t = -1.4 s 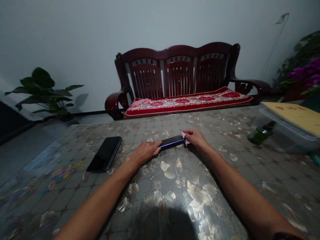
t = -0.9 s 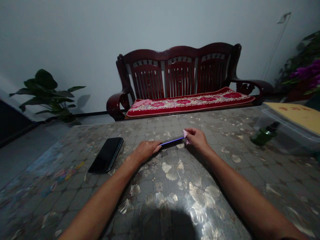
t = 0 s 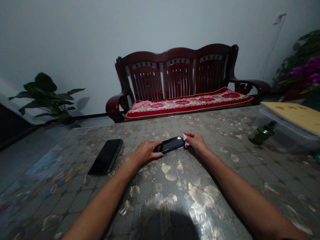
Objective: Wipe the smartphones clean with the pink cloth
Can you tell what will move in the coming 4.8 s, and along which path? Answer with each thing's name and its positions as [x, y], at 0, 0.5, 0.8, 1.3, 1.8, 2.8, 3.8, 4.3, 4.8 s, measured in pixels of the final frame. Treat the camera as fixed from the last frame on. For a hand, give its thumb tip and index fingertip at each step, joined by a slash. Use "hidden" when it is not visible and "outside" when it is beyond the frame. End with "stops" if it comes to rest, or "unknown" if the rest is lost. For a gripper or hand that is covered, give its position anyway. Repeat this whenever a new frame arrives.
small pink cloth: [186, 140] [181, 141] [178, 142] [178, 141] [181, 142] [182, 141] [190, 136] stops
left hand: [160, 154]/[162, 144] [161, 151]/[161, 144] [161, 149]/[161, 144] [161, 148]/[161, 145] [163, 152]/[161, 146] [166, 152]/[161, 145] [168, 138]/[181, 134] [164, 141]/[177, 134] [158, 153]/[159, 141]
right hand: [182, 137]/[183, 135] [184, 140]/[179, 138] [179, 142]/[175, 140] [178, 140]/[174, 138] [183, 140]/[179, 136] [182, 139]/[180, 133] [188, 133]/[189, 129] [187, 133]/[188, 129] [186, 135]/[186, 130]

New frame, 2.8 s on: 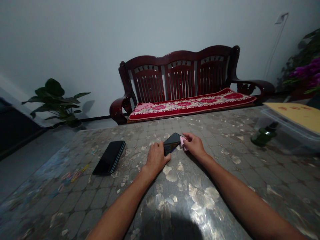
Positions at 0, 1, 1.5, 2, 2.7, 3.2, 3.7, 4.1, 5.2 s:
purple-backed smartphone: [171, 144] [177, 148] [176, 148] [171, 149] [172, 150] [171, 150] [171, 150] [171, 150] [174, 149]
small pink cloth: [183, 143] [191, 137] [190, 137] [189, 138] [182, 143] [177, 144] [173, 145] [176, 143] [186, 141]
left hand: [167, 153]/[162, 147] [169, 140]/[182, 135] [165, 143]/[178, 136] [159, 155]/[161, 143] [163, 161]/[166, 149] [164, 159]/[166, 148] [165, 158]/[165, 147] [165, 159]/[164, 142] [165, 159]/[164, 144]
right hand: [183, 141]/[181, 135] [189, 135]/[190, 130] [188, 135]/[189, 131] [187, 136]/[187, 132] [184, 142]/[180, 138] [178, 144]/[176, 143] [174, 145]/[171, 143] [178, 143]/[174, 142] [186, 141]/[184, 141]

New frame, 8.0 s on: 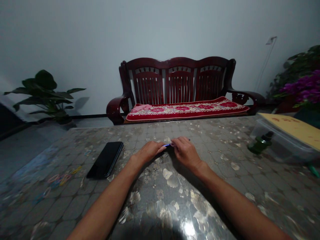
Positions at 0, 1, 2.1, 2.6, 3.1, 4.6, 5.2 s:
purple-backed smartphone: [174, 144] [174, 142] [169, 147] [169, 150] [172, 151] stops
small pink cloth: [173, 145] [168, 145] [187, 142] [179, 147] [176, 146] stops
left hand: [164, 149]/[165, 149] [164, 147]/[164, 150] [165, 153]/[165, 154] [165, 162]/[166, 153] [168, 166]/[168, 159] [170, 165]/[166, 163] [167, 165]/[168, 158]
right hand: [176, 147]/[170, 144] [172, 147]/[167, 147] [186, 137]/[188, 136] [179, 142]/[178, 141] [175, 145]/[174, 145] stops

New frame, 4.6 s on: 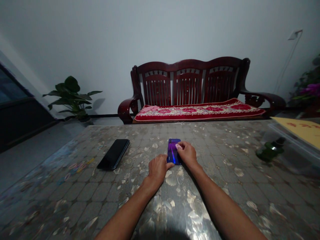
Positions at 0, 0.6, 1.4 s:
small pink cloth: [178, 147] [179, 146] [173, 140]
left hand: [171, 164]/[167, 162] [168, 165]/[170, 158] [172, 166]/[174, 165]

